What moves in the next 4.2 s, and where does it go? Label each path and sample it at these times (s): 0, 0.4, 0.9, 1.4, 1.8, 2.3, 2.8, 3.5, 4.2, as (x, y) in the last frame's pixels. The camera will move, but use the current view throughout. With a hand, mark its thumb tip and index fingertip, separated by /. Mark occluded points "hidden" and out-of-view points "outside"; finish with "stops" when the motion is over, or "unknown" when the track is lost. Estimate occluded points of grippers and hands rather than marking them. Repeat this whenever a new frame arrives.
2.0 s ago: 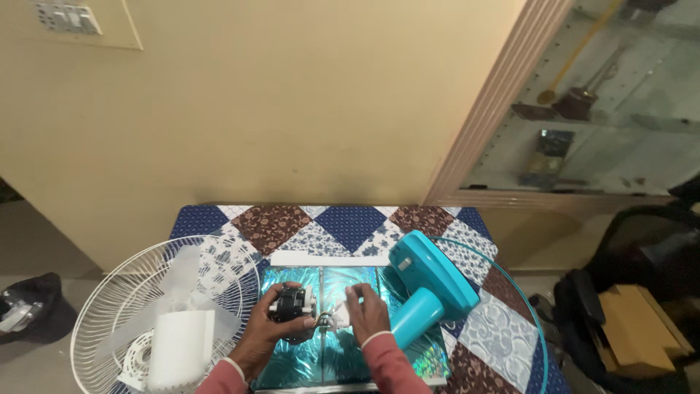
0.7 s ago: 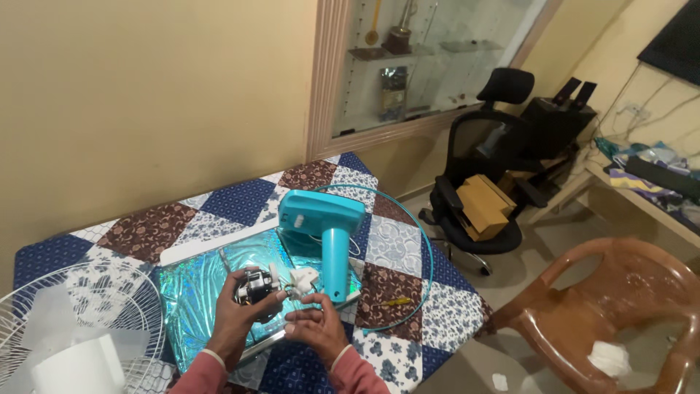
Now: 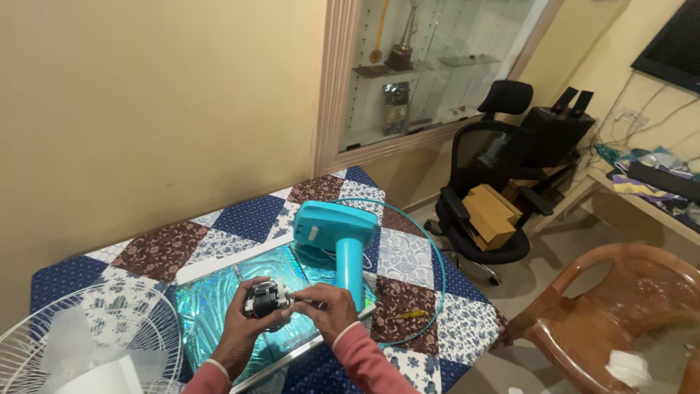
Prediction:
black and silver fan motor: (266, 299) (250, 304) (239, 302) (241, 303) (231, 294) (215, 305) (231, 336) (226, 331) (217, 326)
white plastic fan neck bracket: (309, 300) (309, 300) (309, 300) (309, 300) hidden hidden hidden (261, 318) (268, 298)
left hand: (285, 314)/(271, 282) (272, 323)/(251, 285) (260, 319)/(241, 284) (264, 324)/(245, 285) (249, 310)/(231, 275) (238, 325)/(216, 283) (234, 364)/(244, 328) (217, 360)/(234, 331) (246, 330)/(204, 310)
right hand: (293, 307)/(292, 295) (275, 303)/(272, 290) (273, 303)/(269, 291) (275, 286)/(271, 282) (274, 313)/(268, 300) (268, 314)/(266, 285) (267, 324)/(254, 293) (269, 317)/(258, 301) (285, 295)/(284, 291)

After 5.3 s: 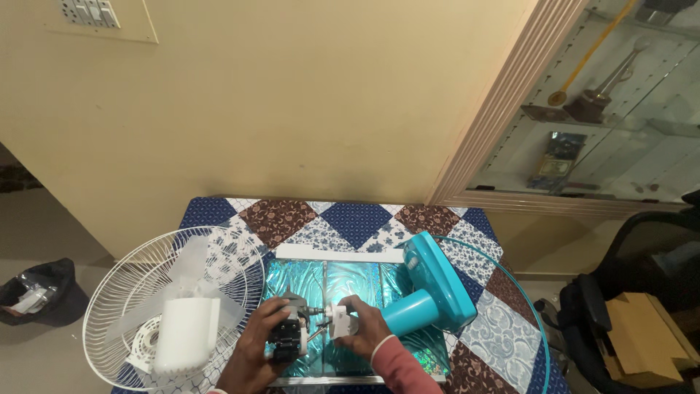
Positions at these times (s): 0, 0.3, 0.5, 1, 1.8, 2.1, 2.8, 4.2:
black and silver fan motor: (289, 333) (284, 332) (279, 317) (281, 311) (280, 311) (283, 311) (290, 320) (282, 320)
white plastic fan neck bracket: (341, 322) (337, 321) (334, 319) (327, 318) (331, 326) (329, 329) stops
left hand: (302, 354)/(289, 310) (303, 349)/(282, 304) (293, 334)/(276, 295) (280, 331)/(279, 292) (290, 334)/(282, 293) (302, 334)/(288, 293) (295, 335)/(298, 305) (297, 341)/(286, 308)
right hand: (336, 344)/(342, 308) (331, 344)/(329, 302) (327, 344)/(331, 299) (321, 345)/(332, 302) (323, 351)/(327, 297) (320, 354)/(326, 305) (320, 354)/(326, 311) (313, 343)/(320, 317)

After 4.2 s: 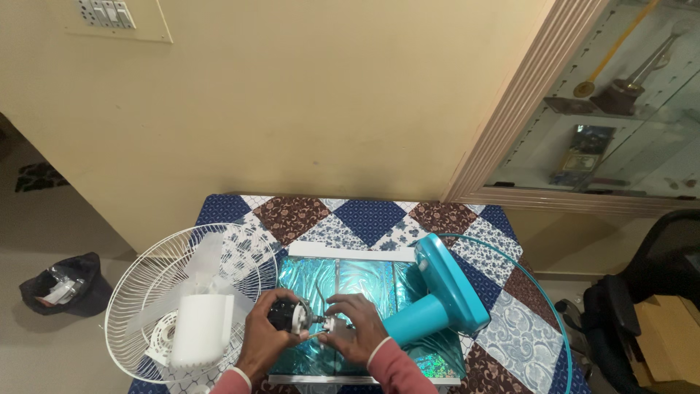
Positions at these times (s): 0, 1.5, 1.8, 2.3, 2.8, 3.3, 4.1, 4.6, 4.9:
white plastic fan neck bracket: (334, 325) hidden (344, 338) (344, 338) (344, 338) (354, 340) (344, 339) (348, 329) (349, 325)
left hand: (306, 337)/(295, 304) (308, 338)/(298, 306) (310, 341)/(302, 308) (321, 347)/(314, 312) (317, 342)/(308, 308) (318, 348)/(310, 312) (311, 340)/(302, 308) (310, 328)/(299, 302) (310, 327)/(299, 297)
right hand: (322, 340)/(329, 314) (320, 311)/(319, 298) (322, 310)/(321, 306) (339, 289)/(325, 283) (324, 305)/(321, 294) (331, 303)/(346, 325) (328, 344)/(327, 291) (332, 314)/(324, 304) (348, 300)/(331, 300)

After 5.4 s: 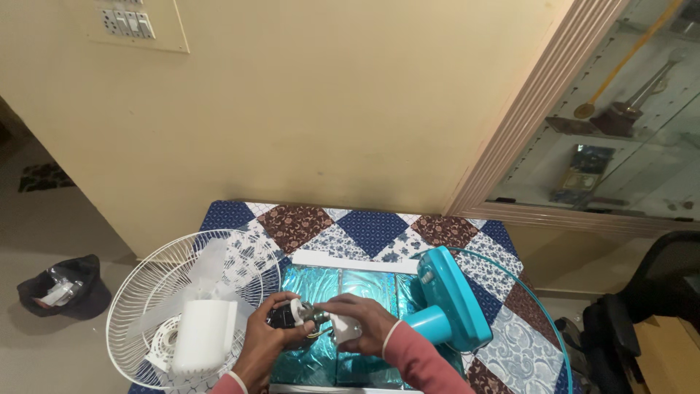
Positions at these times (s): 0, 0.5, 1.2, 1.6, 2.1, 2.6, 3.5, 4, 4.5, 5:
black and silver fan motor: (291, 315) (295, 326) (303, 332) (306, 335) (304, 331) (299, 327) (299, 324) (301, 325) (298, 327) (308, 336)
white plastic fan neck bracket: (346, 327) (343, 323) (353, 328) (354, 327) (352, 329) hidden hidden hidden hidden (360, 364)
left hand: (311, 325)/(297, 301) (313, 346)/(305, 312) (325, 359)/(313, 321) (329, 351)/(315, 323) (322, 340)/(309, 320) (316, 338)/(305, 321) (316, 333)/(304, 316) (317, 336)/(306, 316) (317, 340)/(305, 319) (327, 360)/(310, 339)
right hand: (339, 356)/(316, 307) (333, 336)/(328, 316) (334, 313)/(336, 319) (334, 311)/(338, 312) (330, 312)/(338, 319) (325, 319)/(332, 314) (325, 328)/(317, 320) (327, 326)/(321, 325) (325, 335)/(320, 326) (330, 361)/(298, 302)

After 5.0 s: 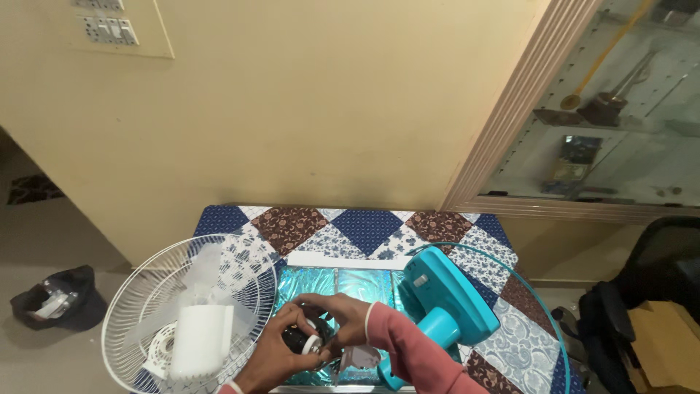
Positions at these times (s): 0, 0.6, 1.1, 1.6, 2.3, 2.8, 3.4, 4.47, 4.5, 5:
black and silver fan motor: (305, 335) (311, 341) (308, 336) (309, 307) stops
white plastic fan neck bracket: (360, 357) (360, 357) (360, 357) (343, 337) (343, 325) (346, 316) (348, 302) (338, 286) stops
left hand: (325, 357)/(307, 338) (324, 366)/(308, 344) (313, 358)/(301, 309) (311, 325)/(300, 294) (314, 310)/(301, 287) (314, 306)/(301, 289) (315, 309)/(298, 301) (309, 307)/(290, 303) (309, 307)/(291, 302) (287, 353)/(281, 345)
right hand: (328, 358)/(293, 301) (329, 374)/(299, 293) (326, 360)/(297, 316) (326, 330)/(315, 290) (331, 316)/(332, 294) (330, 309)/(338, 289) (329, 301)/(332, 294) (330, 298)/(329, 279) stops

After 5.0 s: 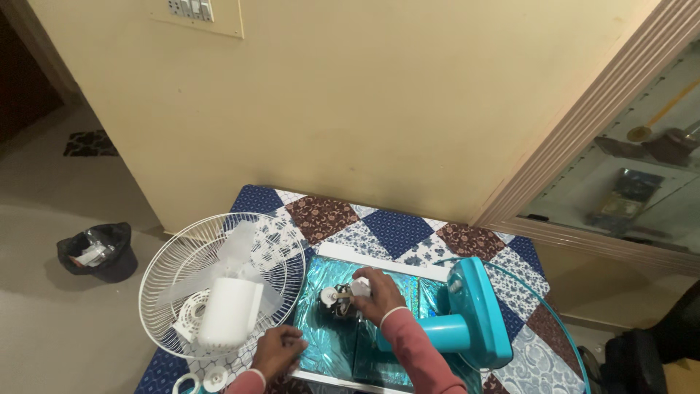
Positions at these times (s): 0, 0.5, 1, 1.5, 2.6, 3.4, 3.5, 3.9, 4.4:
black and silver fan motor: (338, 301) (339, 304) (340, 316) stops
white plastic fan neck bracket: (361, 288) (361, 287) (363, 302) stops
left hand: (305, 344)/(299, 336) (257, 356)/(256, 351) (205, 363)/(201, 358) outside outside outside outside/(268, 388) (337, 379)/(337, 371) (333, 374)/(333, 367)
right hand: (355, 299)/(358, 278) (357, 294)/(358, 264) (317, 336)/(308, 334) outside/(221, 392) outside (353, 384)/(357, 375) (373, 382)/(379, 372) (367, 374)/(376, 360) (382, 375)/(376, 359)

